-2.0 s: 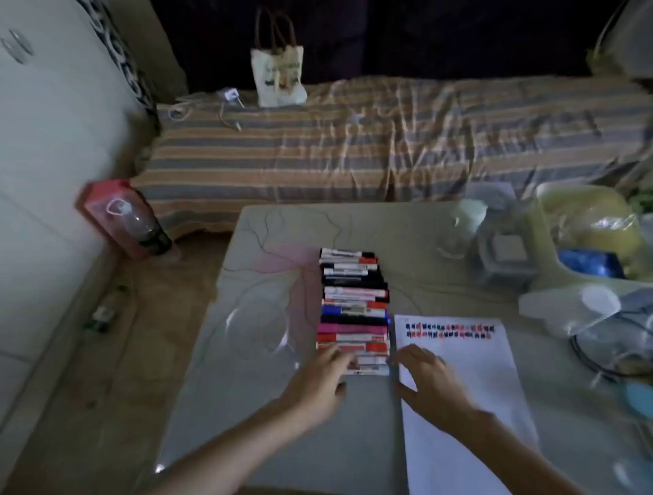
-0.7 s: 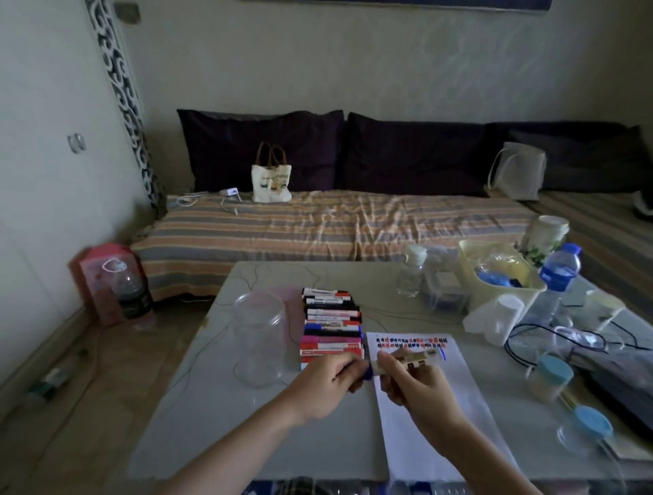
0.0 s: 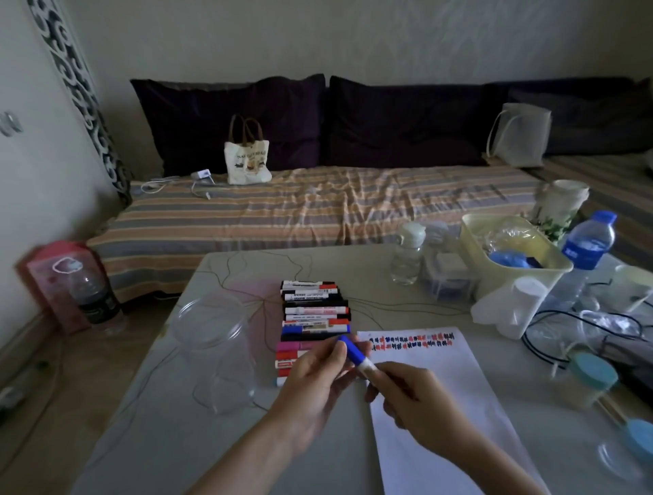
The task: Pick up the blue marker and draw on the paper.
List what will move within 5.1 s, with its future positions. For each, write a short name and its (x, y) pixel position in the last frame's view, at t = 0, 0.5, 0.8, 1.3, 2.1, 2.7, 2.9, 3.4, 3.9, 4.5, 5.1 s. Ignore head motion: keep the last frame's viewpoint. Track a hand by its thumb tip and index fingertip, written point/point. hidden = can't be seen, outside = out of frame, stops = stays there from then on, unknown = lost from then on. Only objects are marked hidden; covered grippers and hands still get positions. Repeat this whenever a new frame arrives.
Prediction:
blue marker: (373, 371) (403, 387) (415, 370) (412, 338) (405, 338) (400, 339) (402, 339) (403, 340) (401, 339) (440, 330) (456, 382)
blue marker cap: (352, 350) (336, 369) (356, 378) (361, 369) (361, 373) (360, 376) (360, 375) (361, 376) (360, 376) (364, 382) (343, 369)
left hand: (342, 345)/(359, 343) (345, 365)/(340, 366) (369, 385)/(369, 371) (372, 388)/(373, 370) (383, 399)/(373, 378) (383, 399)/(373, 377) (383, 399)/(373, 377) (383, 399)/(373, 378) (382, 399)/(372, 378) (369, 384)/(374, 375) (352, 360)/(353, 351)
right hand: (369, 368)/(371, 398) (398, 387)/(392, 374) (414, 352)/(404, 336) (388, 340)/(387, 344) (379, 347)/(386, 357) (377, 349)/(382, 355) (380, 349)/(383, 353) (380, 348)/(382, 353) (379, 348)/(384, 356) (411, 329)/(410, 329) (426, 366)/(420, 371)

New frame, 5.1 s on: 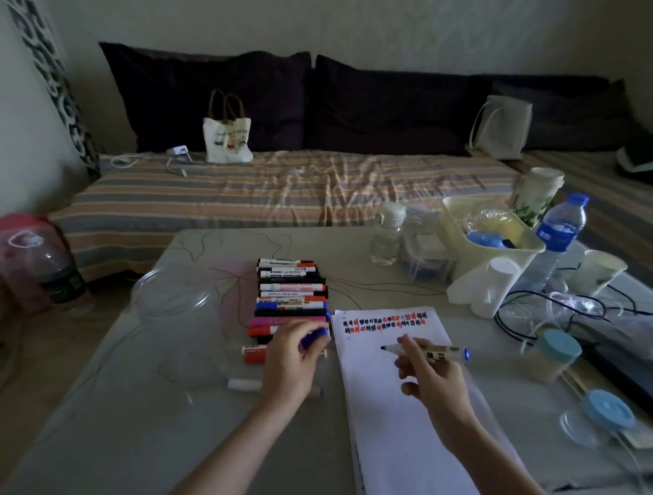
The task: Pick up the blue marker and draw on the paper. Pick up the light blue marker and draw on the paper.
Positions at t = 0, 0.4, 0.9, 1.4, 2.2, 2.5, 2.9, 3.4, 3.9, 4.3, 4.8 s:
blue marker: (428, 352) (395, 367) (379, 350) (371, 354) (386, 299) (382, 288) (386, 296) stops
blue marker cap: (314, 337) (296, 361) (321, 349) (321, 348) (364, 298) (366, 285) (362, 292) stops
white marker with light blue ends: (255, 387) (255, 387) (255, 387) (255, 387) (307, 399) (334, 360) (347, 362) (356, 381) (367, 381) (352, 358) (391, 323)
light blue marker cap: hidden hidden hidden hidden hidden hidden hidden hidden hidden (331, 339) (336, 356)
left hand: (326, 333)/(327, 325) (296, 356)/(294, 347) (314, 343)/(313, 340) (321, 344)/(314, 342) (297, 406)/(294, 390) (325, 353)/(329, 344) (346, 366)/(340, 357) (349, 383)/(342, 379) (350, 372)/(349, 378) (340, 333)/(353, 348) (346, 358)/(345, 353)
right hand: (401, 338)/(394, 344) (374, 355)/(365, 363) (353, 342)/(349, 348) (346, 342)/(347, 357) (391, 299)/(387, 296) (384, 285)/(384, 276) (358, 352)/(354, 363) (364, 383)/(361, 397) (359, 383)/(358, 384) (349, 354)/(344, 370) (390, 337)/(370, 316)

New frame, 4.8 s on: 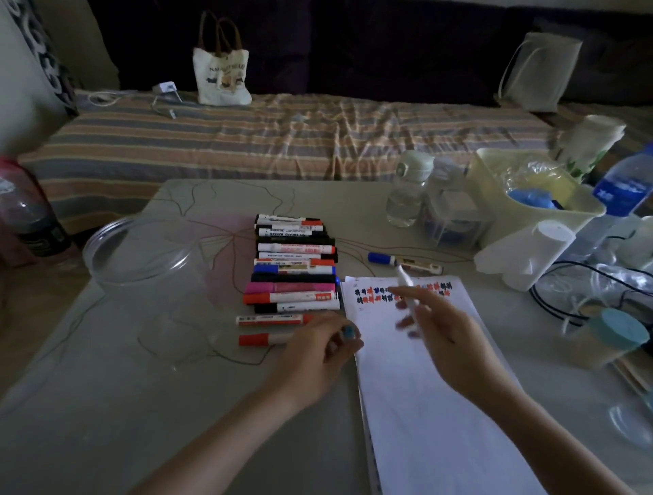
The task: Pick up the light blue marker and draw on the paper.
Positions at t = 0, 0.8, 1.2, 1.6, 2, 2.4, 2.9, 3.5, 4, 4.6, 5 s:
white marker with light blue ends: (410, 294) (412, 282) (414, 284) (413, 285) (412, 286) (415, 287) (427, 281) (425, 296) (423, 305) (392, 287) (369, 285)
light blue marker cap: (348, 333) (356, 340) (354, 341) (354, 341) (353, 341) (353, 340) (329, 286) (357, 297) (360, 305) (418, 252) (416, 309)
left hand: (361, 336)/(360, 330) (362, 345)/(363, 330) (362, 344)/(362, 333) (362, 344)/(362, 334) (363, 344)/(362, 334) (364, 345)/(363, 334) (338, 283)/(338, 279) (362, 295)/(366, 289) (370, 306)/(368, 293) (370, 311)/(375, 313) (330, 284)/(333, 287)
right hand: (416, 313)/(394, 288) (380, 287)/(382, 303) (380, 291)/(382, 298) (382, 290)/(383, 302) (379, 291)/(382, 303) (383, 292)/(387, 304) (393, 267)/(381, 280) (405, 290)/(392, 296) (394, 288)/(388, 304) (395, 299)/(382, 268) (406, 270)/(397, 278)

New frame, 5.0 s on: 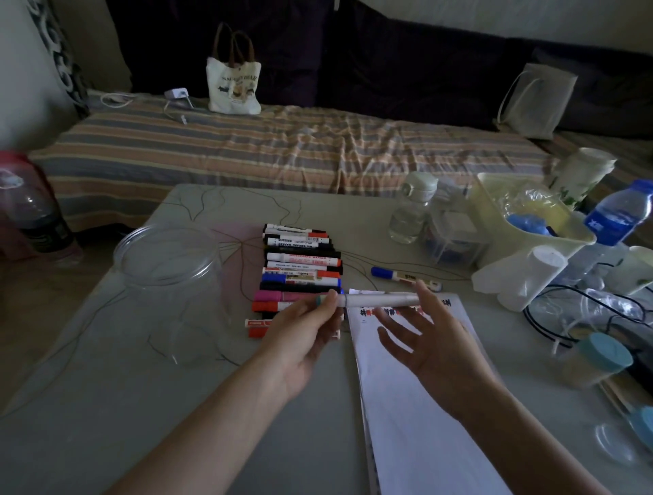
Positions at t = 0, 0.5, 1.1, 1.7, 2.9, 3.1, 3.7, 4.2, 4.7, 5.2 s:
white marker with light blue ends: (380, 300) (369, 334) (371, 308) (391, 346) (397, 316) (400, 319) (434, 308) (408, 298) (412, 302) (415, 303)
light blue marker cap: (420, 324) (415, 397) hidden hidden hidden hidden hidden hidden hidden hidden
light blue marker cap: (329, 301) (349, 308) hidden hidden (334, 323) (328, 316) (330, 349) hidden hidden hidden
left hand: (340, 297)/(342, 299) (356, 304)/(363, 305) (361, 287)/(374, 292) (376, 342)/(370, 352) (346, 316)/(342, 325) (343, 311)/(334, 320) (341, 349)/(341, 340) (344, 358)/(362, 338) stops
right hand: (412, 288)/(402, 294) (364, 331)/(357, 345) (371, 309)/(374, 327) (386, 352)/(375, 343) (407, 324)/(393, 303) (412, 306)/(393, 286) (402, 296)/(396, 304) (378, 304)/(380, 312) (381, 305)/(383, 312) (384, 307)/(386, 309)

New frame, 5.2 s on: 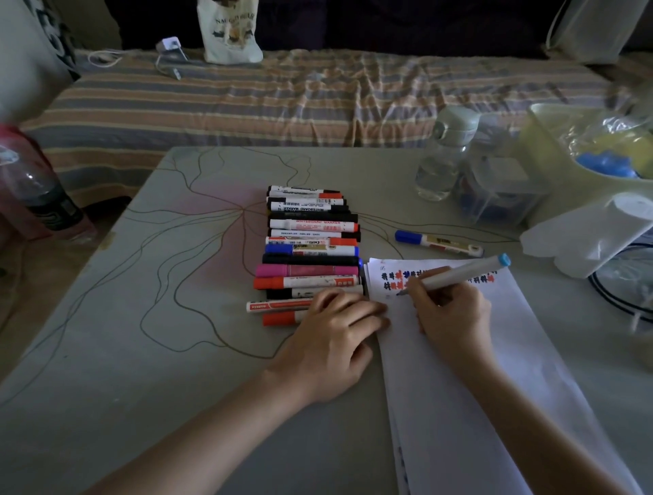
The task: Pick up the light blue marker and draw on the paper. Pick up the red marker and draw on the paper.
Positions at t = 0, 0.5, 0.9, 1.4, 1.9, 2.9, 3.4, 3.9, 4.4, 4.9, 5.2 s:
white marker with light blue ends: (456, 276) (454, 279) (466, 270) (485, 306) (464, 310) (432, 254) (436, 249) stops
light blue marker cap: hidden (356, 322) (360, 318) (366, 310) (381, 312) hidden hidden hidden hidden hidden hidden
clear plastic jar: hidden hidden hidden hidden hidden hidden hidden hidden (10, 390) outside outside
left hand: (365, 341)/(386, 320) (361, 336)/(366, 291) (351, 323)/(366, 316) (382, 310)/(384, 304) (393, 313)/(397, 301) (306, 264)/(316, 246) (233, 311)/(239, 298) outside (29, 422)/(15, 358) outside outside
right hand: (412, 279)/(415, 281) (411, 281)/(413, 284) (418, 269)/(419, 267) (454, 296)/(440, 299) (441, 307)/(419, 307) (451, 259)/(456, 247) (314, 342)/(301, 316) outside outside outside outside

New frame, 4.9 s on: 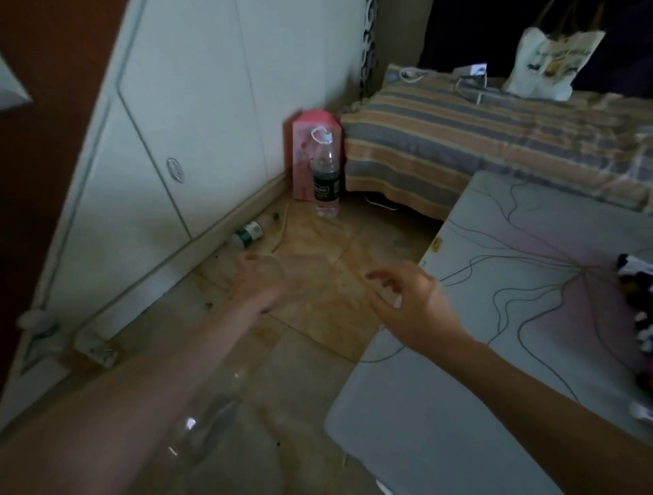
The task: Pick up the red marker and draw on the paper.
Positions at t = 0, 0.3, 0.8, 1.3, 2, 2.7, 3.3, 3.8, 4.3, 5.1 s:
clear plastic jar: (291, 280) (445, 213) (597, 301) outside (652, 331) stops
left hand: (300, 282)/(257, 256) (415, 276)/(400, 259) (578, 393)/(548, 291) (619, 433)/(590, 367) outside outside outside outside outside outside
right hand: (364, 287)/(365, 273) (435, 219)/(429, 232) (565, 371)/(650, 303) outside outside outside outside outside outside outside

